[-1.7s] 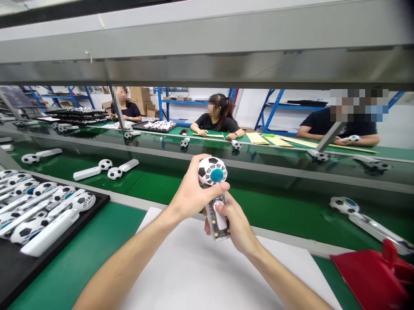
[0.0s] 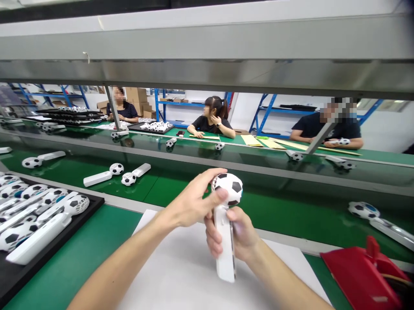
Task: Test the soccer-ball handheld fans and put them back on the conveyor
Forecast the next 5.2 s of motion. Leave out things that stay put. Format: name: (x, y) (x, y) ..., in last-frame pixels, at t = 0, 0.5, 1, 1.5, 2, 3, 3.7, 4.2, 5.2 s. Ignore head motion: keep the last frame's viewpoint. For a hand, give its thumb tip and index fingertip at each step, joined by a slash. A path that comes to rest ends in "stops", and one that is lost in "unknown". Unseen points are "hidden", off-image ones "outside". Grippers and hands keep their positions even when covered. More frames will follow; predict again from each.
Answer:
soccer-ball handheld fan: (226, 224) (257, 198) (273, 184) (246, 196) (246, 201) (285, 203) stops
soccer-ball handheld fan: (136, 174) (136, 174) (148, 174) (156, 172) (171, 173) (202, 191) (221, 184) (228, 183) (246, 182)
soccer-ball handheld fan: (104, 176) (104, 176) (104, 176) (104, 176) (104, 176) (104, 176) (147, 181) (159, 170) (178, 168)
left hand: (232, 191)/(227, 172) (157, 160)/(162, 160) (150, 181)/(144, 175) (161, 168)/(157, 168) (171, 160)/(169, 160) (190, 156)/(195, 170) (154, 185)/(152, 180) (162, 163)/(163, 162) (176, 168)/(181, 162)

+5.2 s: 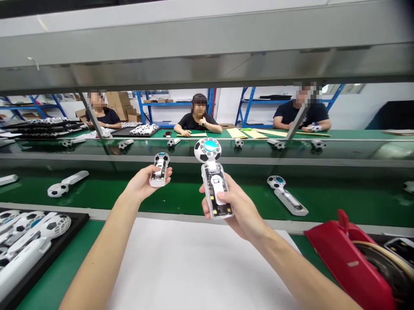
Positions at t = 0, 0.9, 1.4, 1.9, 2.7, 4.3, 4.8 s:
soccer-ball handheld fan: (213, 177) (222, 172) (244, 176) (262, 179) (233, 191) hidden (267, 193)
soccer-ball handheld fan: (160, 170) (158, 162) (159, 149) (165, 152) (164, 155) hidden hidden
soccer-ball handheld fan: (68, 183) (68, 183) (68, 183) (68, 183) (68, 183) (68, 183) (125, 178)
left hand: (161, 169)/(166, 163) (161, 166)/(166, 156) (170, 172)/(169, 142) (167, 175)/(174, 152) (176, 178)/(178, 154) (162, 168)/(168, 169) (127, 173)/(126, 175)
right hand: (213, 190)/(209, 175) (219, 190)/(216, 170) unknown

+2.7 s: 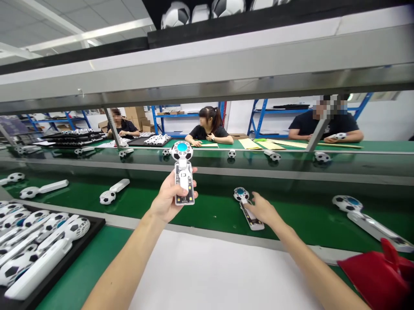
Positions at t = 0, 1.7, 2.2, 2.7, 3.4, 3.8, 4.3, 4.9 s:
soccer-ball handheld fan: (248, 208) hidden (352, 227) stops
soccer-ball handheld fan: (184, 173) hidden hidden hidden (244, 206) (256, 210) stops
soccer-ball handheld fan: (115, 191) (115, 191) (140, 188) (145, 192) (152, 194) (182, 196) (192, 217) (194, 216)
left hand: (190, 192)/(192, 169) (176, 181)/(181, 182) (142, 182)/(140, 185) (145, 188)/(140, 186) (159, 196)/(154, 192) (175, 189)/(177, 192) (182, 206)/(188, 205) (166, 190)/(193, 200)

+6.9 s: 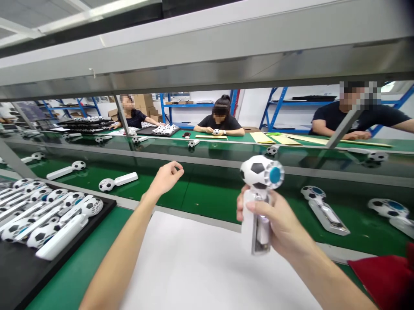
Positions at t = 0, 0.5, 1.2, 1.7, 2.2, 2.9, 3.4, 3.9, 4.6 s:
soccer-ball handheld fan: (259, 203) (259, 198) (258, 194) (250, 198) (400, 220) stops
soccer-ball handheld fan: (118, 181) (118, 181) (126, 183) (132, 184) (197, 192) (220, 209) (219, 207) (220, 207) (223, 204)
left hand: (184, 170)/(183, 170) (153, 174)/(149, 173) (133, 183)/(123, 179) (140, 185)/(133, 181) (194, 184)/(193, 170) (218, 191)/(211, 157) (217, 187)/(211, 152) (214, 190)/(206, 151) (217, 182)/(208, 152)

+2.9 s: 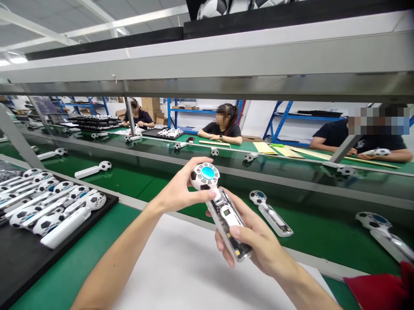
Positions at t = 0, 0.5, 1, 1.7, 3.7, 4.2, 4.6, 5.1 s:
soccer-ball handheld fan: (219, 209) (219, 207) (219, 207) (222, 204) (307, 178) (254, 210) (274, 210) (274, 210)
soccer-ball handheld fan: (93, 170) (93, 170) (93, 170) (93, 170) (93, 170) (131, 180) (185, 162) (232, 169)
left hand: (218, 194)/(213, 162) (217, 190)/(214, 158) (215, 194)/(209, 157) (217, 186)/(211, 157) (196, 172)/(195, 177) (141, 175)/(139, 173) (178, 160)/(189, 163) (223, 172)/(238, 175)
right hand: (227, 224)/(217, 188) (227, 224)/(215, 190) (225, 225)/(216, 192) (225, 225)/(221, 191) (276, 167)/(296, 156) (242, 195)/(250, 188) (220, 182)/(216, 186) (226, 188)/(217, 187)

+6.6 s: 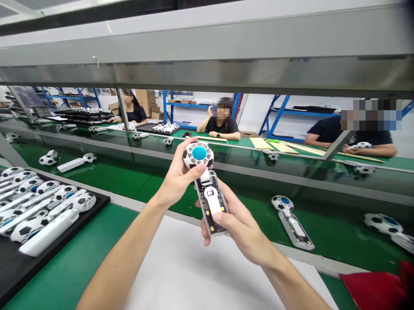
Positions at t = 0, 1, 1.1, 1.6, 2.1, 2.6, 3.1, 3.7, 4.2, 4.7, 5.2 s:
soccer-ball handheld fan: (207, 188) (206, 189) (212, 207) (221, 205) hidden hidden (242, 201) (264, 222) stops
soccer-ball handheld fan: (77, 162) (77, 162) (77, 162) (77, 162) (77, 162) (77, 162) (77, 162) (77, 162) (119, 169) (130, 171) (155, 175)
left hand: (206, 162)/(198, 138) (212, 167)/(203, 140) (225, 179)/(226, 153) (186, 148)/(209, 159) (196, 152)/(211, 169) (198, 155)/(206, 169) (206, 164)/(208, 174) (188, 175)/(187, 177) unknown
right hand: (212, 209)/(205, 178) (208, 202)/(205, 179) (211, 202)/(202, 202) unknown

